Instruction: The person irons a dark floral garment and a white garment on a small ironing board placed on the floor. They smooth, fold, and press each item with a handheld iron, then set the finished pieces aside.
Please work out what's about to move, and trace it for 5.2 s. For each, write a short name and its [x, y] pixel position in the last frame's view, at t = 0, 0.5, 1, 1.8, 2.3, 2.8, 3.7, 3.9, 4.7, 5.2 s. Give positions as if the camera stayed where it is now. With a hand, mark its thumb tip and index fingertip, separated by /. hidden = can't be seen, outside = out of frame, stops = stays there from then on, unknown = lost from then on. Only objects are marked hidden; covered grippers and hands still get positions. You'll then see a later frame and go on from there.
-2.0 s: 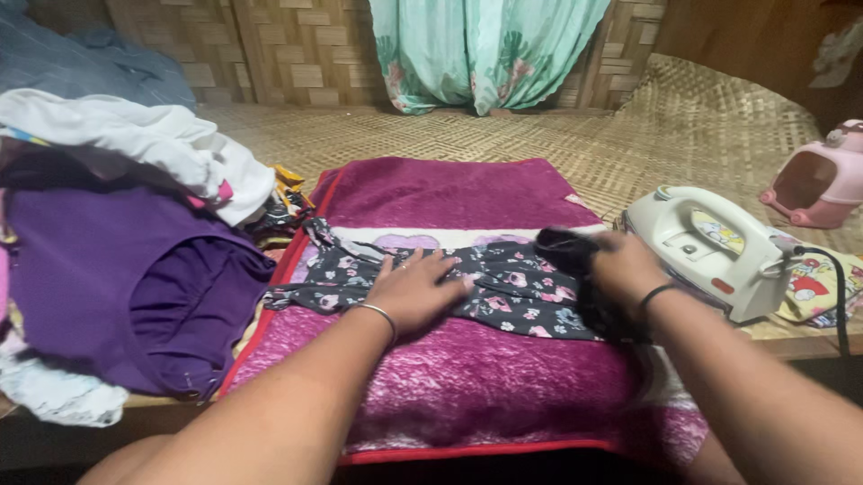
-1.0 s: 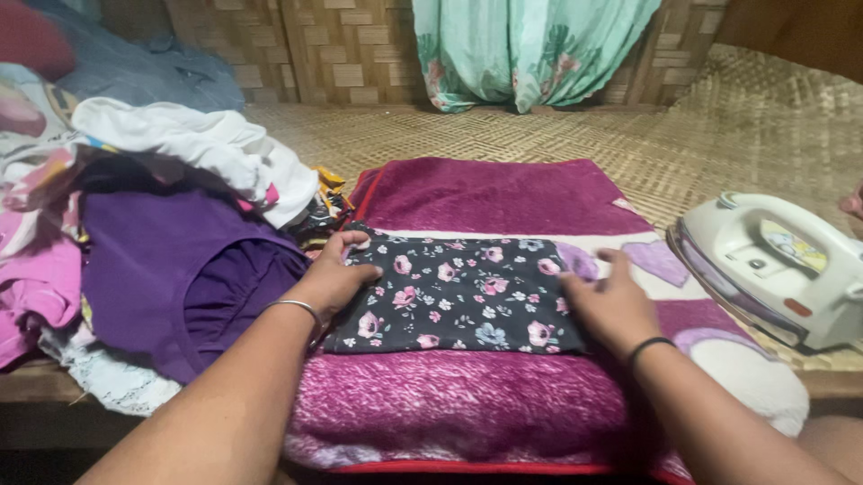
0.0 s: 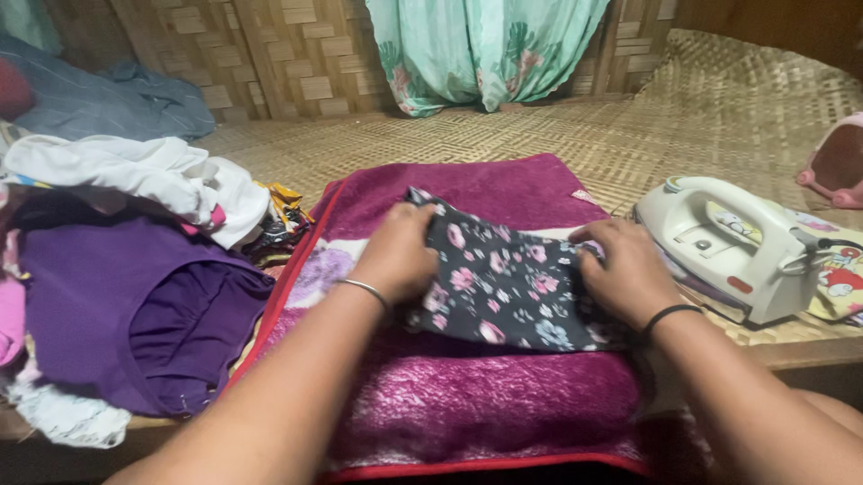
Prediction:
dark floral garment: [502, 283] [477, 294] [465, 301] stops
white electric iron: [725, 251] [725, 251] [701, 248] [532, 268] [514, 269] [526, 266] [601, 268] [583, 253] [518, 246] [457, 235]
left hand: [430, 246]/[432, 199] [394, 297]/[373, 262] [389, 329]/[382, 276] [405, 286]/[397, 258] [407, 288]/[392, 255] [412, 287]/[388, 254] [413, 288]/[386, 254] [412, 290]/[386, 255] [372, 231]/[363, 237] [364, 231]/[357, 234]
right hand: [581, 256]/[577, 240] [571, 258]/[573, 240] [683, 210]/[687, 180] [509, 236]/[483, 200] [498, 231]/[482, 203] [523, 227]/[516, 211] [604, 225]/[597, 203] [591, 212]/[583, 191] [530, 215]/[512, 188] [453, 202]/[455, 188]

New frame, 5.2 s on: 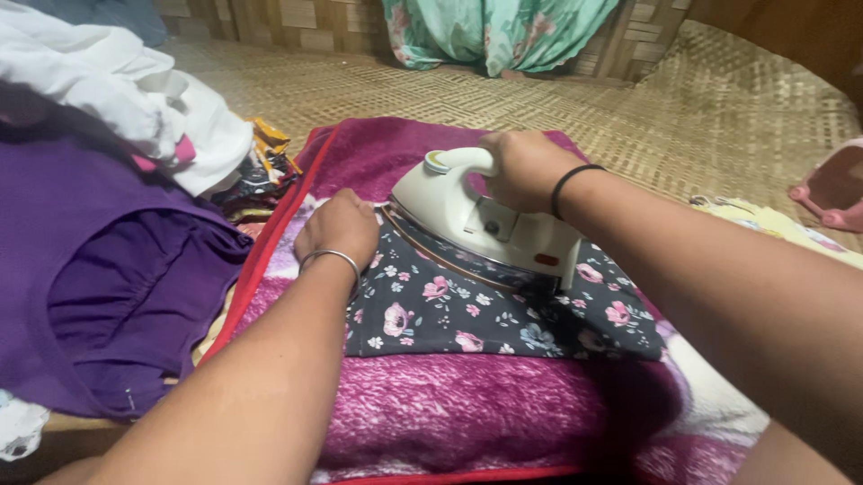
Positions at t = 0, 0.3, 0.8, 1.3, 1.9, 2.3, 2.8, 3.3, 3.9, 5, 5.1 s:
dark floral garment: [479, 303] [479, 303] [479, 303] [479, 303] [479, 303] [479, 303] [479, 303] [479, 303] [529, 283] [624, 277] [628, 265]
white electric iron: [483, 222] [559, 241] [653, 293] [600, 342] [596, 328] [686, 275] [730, 278] [855, 282] stops
left hand: [367, 204]/[357, 206] [371, 204]/[358, 206] [361, 239]/[353, 231] [350, 314]/[332, 274] [338, 321]/[318, 273] [341, 323]/[329, 283] [358, 310]/[328, 276] [536, 347]/[500, 264] [540, 365]/[495, 275] [426, 316]/[449, 272] [394, 298]/[427, 270]
right hand: [479, 182]/[481, 166] [539, 197]/[547, 174] [633, 246]/[617, 218] [563, 260]/[553, 240] [562, 235]/[549, 208] [683, 219]/[674, 198] [689, 228]/[708, 182] [667, 324]/[634, 293] [669, 346]/[627, 313] [691, 215]/[683, 191] [719, 194]/[714, 166]

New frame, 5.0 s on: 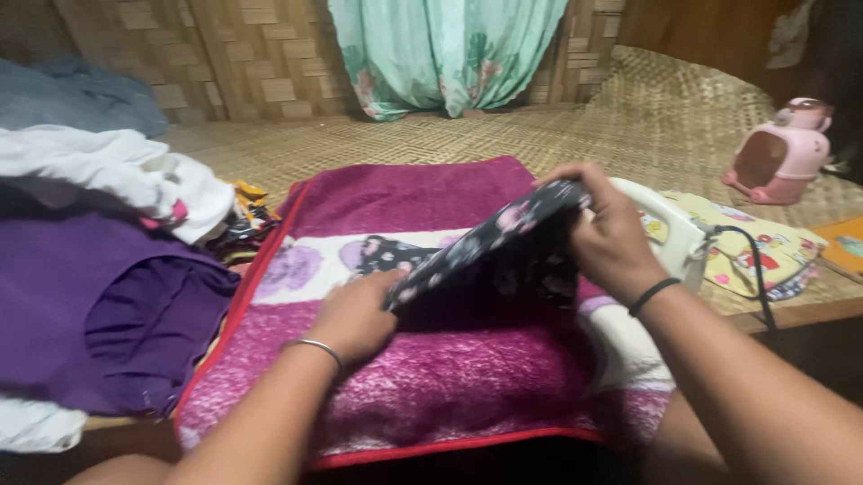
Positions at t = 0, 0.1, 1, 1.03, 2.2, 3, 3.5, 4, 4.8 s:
dark floral garment: [492, 249] [489, 238] [425, 277] [425, 275] [410, 286] stops
white electric iron: [663, 236] [663, 236] [663, 236] [663, 236] [571, 207] [417, 249] [477, 264] [478, 261] [461, 262]
left hand: [384, 314]/[402, 278] [357, 302]/[384, 278] [315, 267]/[332, 270] [316, 270]/[325, 271] [321, 309]/[310, 296] [302, 296]/[301, 283] [297, 300]/[290, 285] [293, 297]/[304, 281] [292, 301]/[295, 292]
right hand: [562, 204]/[550, 187] [576, 186]/[564, 166] [528, 248]/[542, 245] [527, 254]/[544, 249] [592, 182]/[596, 165] [453, 215]/[446, 197] [506, 226]/[499, 205] [523, 232]/[507, 209] [486, 223]/[482, 202]

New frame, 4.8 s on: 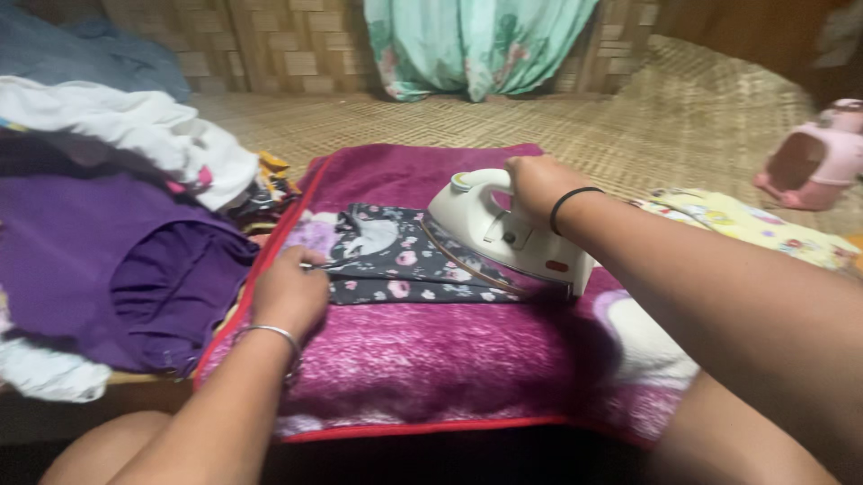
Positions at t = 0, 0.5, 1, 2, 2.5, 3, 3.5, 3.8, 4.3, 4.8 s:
white electric iron: [506, 234] [549, 250] [540, 244] [510, 226] [468, 211] [491, 225] [554, 241] [486, 234] [510, 235] [628, 240]
left hand: [317, 270]/[320, 262] [314, 278]/[316, 267] [313, 273]/[321, 259] [347, 207]/[347, 206] [348, 200]/[347, 194] [343, 240]/[341, 246] [342, 269]/[318, 282] [337, 269]/[318, 279] [334, 274]/[324, 254] [332, 272]/[323, 254]
right hand: [514, 205]/[511, 184] [552, 219]/[554, 203] [525, 215]/[543, 210] [515, 200]/[516, 187] [467, 186]/[469, 167] [482, 200]/[494, 184] [554, 217]/[547, 204] [480, 211]/[481, 196] [514, 205]/[513, 192] [635, 209]/[647, 202]

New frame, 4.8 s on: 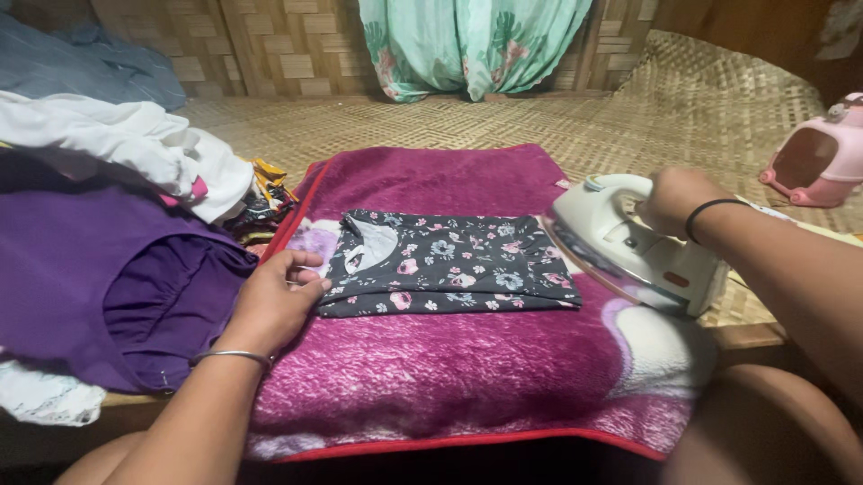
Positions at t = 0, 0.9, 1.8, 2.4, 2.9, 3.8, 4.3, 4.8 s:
dark floral garment: [448, 264] [446, 260] [572, 172] [790, 149] [765, 227] [591, 222] stops
plain white garment: [162, 145] [162, 145] [162, 145] [162, 145] [162, 145] [162, 145] [142, 139] [224, 188]
white garment with colorful print: [3, 135] [3, 135] [3, 135] [3, 135] [3, 135] [3, 135] [3, 135] [69, 247]
left hand: [326, 285]/[317, 267] [369, 263]/[327, 264] [446, 169]/[458, 166] [664, 88]/[671, 77] [557, 130]/[556, 128] [345, 276]/[338, 262] [180, 174]/[115, 166] [319, 246]/[318, 237]
right hand: [640, 212]/[652, 203] [534, 252]/[566, 247] [650, 143]/[643, 141] outside [826, 256]/[827, 256] [411, 283]/[416, 263] [300, 286]/[302, 274] [321, 208]/[316, 219]

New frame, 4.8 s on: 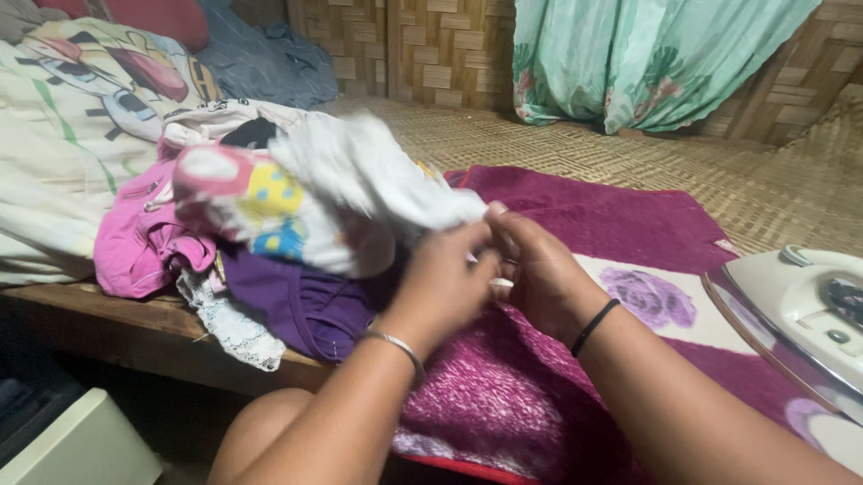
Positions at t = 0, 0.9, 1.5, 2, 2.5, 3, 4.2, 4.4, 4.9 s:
plain white garment: [398, 182] [525, 271] [526, 275] [509, 276] [526, 279] [533, 279] [628, 239] [630, 216] [547, 288]
white garment with colorful print: [270, 209] [292, 138] [265, 139] stops
left hand: [491, 257]/[490, 247] [298, 150]/[285, 133] [430, 229]/[408, 192] [446, 289]/[423, 270] [428, 282]/[411, 252] [402, 244]/[397, 243] [488, 250]/[482, 221] [584, 323]/[561, 244] [482, 222]/[478, 204]
right hand: [497, 221]/[485, 229] [521, 283]/[534, 258] [498, 306]/[514, 281] [497, 315]/[507, 291] [473, 294]/[470, 260] [447, 288]/[443, 257] [715, 130]/[705, 121] [714, 118]/[684, 115] [715, 272]/[724, 245]

